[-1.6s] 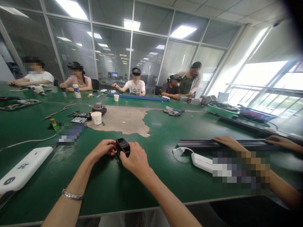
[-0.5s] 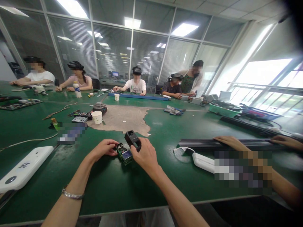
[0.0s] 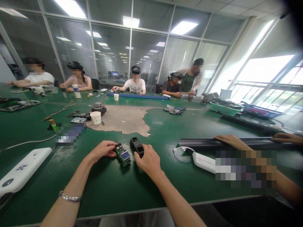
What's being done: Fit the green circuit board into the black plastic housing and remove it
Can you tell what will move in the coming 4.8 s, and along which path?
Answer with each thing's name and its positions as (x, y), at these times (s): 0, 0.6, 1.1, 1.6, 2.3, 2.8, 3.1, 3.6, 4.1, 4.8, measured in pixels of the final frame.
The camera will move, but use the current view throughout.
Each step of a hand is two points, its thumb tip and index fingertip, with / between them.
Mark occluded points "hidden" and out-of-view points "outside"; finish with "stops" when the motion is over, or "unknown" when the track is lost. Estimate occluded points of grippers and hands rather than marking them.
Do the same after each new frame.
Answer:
black plastic housing: (137, 147) (125, 147) (121, 152) (122, 153) (138, 146) (137, 144) (126, 146) (122, 151) (122, 152) (140, 146)
right hand: (138, 152)/(142, 149) (126, 153)/(129, 150) (123, 159)/(127, 154) (123, 159)/(126, 155) (140, 150)/(143, 148) (139, 147)/(141, 147) (127, 150)/(130, 150) (123, 157)/(128, 154) (123, 158)/(127, 153) (140, 151)/(144, 149)

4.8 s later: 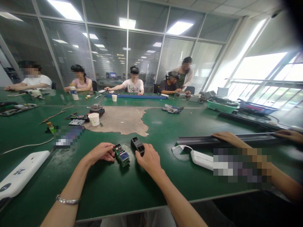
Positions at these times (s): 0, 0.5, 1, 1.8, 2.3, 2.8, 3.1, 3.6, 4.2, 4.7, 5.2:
black plastic housing: (138, 146) (137, 147) (121, 150) (120, 154) (133, 141) (136, 147) (134, 145) (121, 150) (121, 154) (137, 140) (140, 145)
green circuit board: (122, 155) (122, 155) (116, 157) (119, 156) (121, 155) (122, 155) (121, 155) hidden hidden (122, 155) (121, 155)
right hand: (139, 151)/(143, 149) (139, 150)/(141, 144) (124, 157)/(125, 147) (122, 163)/(124, 149) (135, 148)/(138, 137) (137, 153)/(140, 142) (136, 149)/(138, 139) (123, 158)/(124, 145) (122, 162)/(123, 151) (138, 146)/(141, 136) (140, 150)/(144, 139)

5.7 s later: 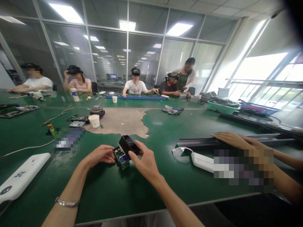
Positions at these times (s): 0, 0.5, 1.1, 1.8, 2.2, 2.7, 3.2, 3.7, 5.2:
black plastic housing: (129, 146) (120, 153) (120, 156) (140, 144) (140, 147) (124, 150) (119, 157) (125, 147) (120, 153)
right hand: (132, 152)/(135, 141) (122, 160)/(124, 146) (122, 165)/(124, 153) (142, 151)/(144, 141) (141, 154)/(145, 143) (126, 156)/(127, 146) (121, 166)/(123, 152) (127, 156)/(131, 141) (121, 160)/(125, 144)

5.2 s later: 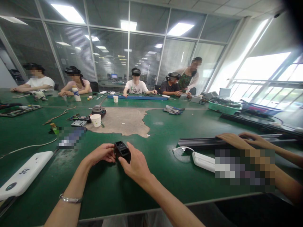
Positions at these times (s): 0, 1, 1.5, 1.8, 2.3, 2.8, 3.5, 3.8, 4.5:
black plastic housing: (122, 152) (123, 153) (135, 139) (136, 143) (137, 145) (126, 148) (120, 154) (118, 152) (136, 145)
right hand: (123, 158)/(127, 143) (124, 160)/(126, 144) (137, 146)/(141, 132) (139, 148)/(141, 136) (140, 150)/(141, 137) (128, 155)/(130, 139) (121, 162)/(123, 149) (119, 160)/(120, 148) (138, 150)/(140, 140)

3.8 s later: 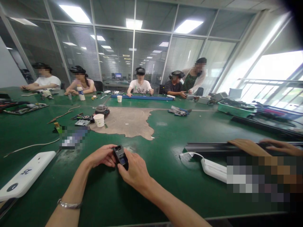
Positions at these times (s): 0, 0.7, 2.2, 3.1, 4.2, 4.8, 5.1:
black plastic housing: (121, 156) (140, 149) (120, 156) (136, 141) (126, 151) (121, 156) (121, 157)
right hand: (122, 165)/(123, 152) (141, 155)/(144, 144) (120, 166)/(125, 147) (137, 148)/(144, 134) (128, 156)/(130, 144) (122, 165)/(126, 147) (122, 167)/(125, 154)

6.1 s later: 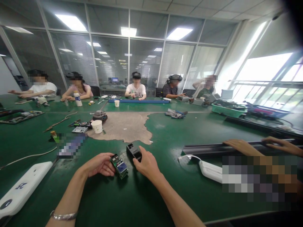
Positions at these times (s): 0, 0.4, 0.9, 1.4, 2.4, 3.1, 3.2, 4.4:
black plastic housing: (134, 153) (133, 153) (121, 159) (119, 165) (123, 154) (131, 154) (130, 151) (120, 163)
right hand: (136, 158)/(140, 146) (135, 157)/(139, 145) (122, 168)/(126, 150) (120, 174)/(124, 156) (124, 162)/(126, 158) (133, 159)/(136, 158) (132, 158)/(134, 157) (119, 172)/(124, 167)

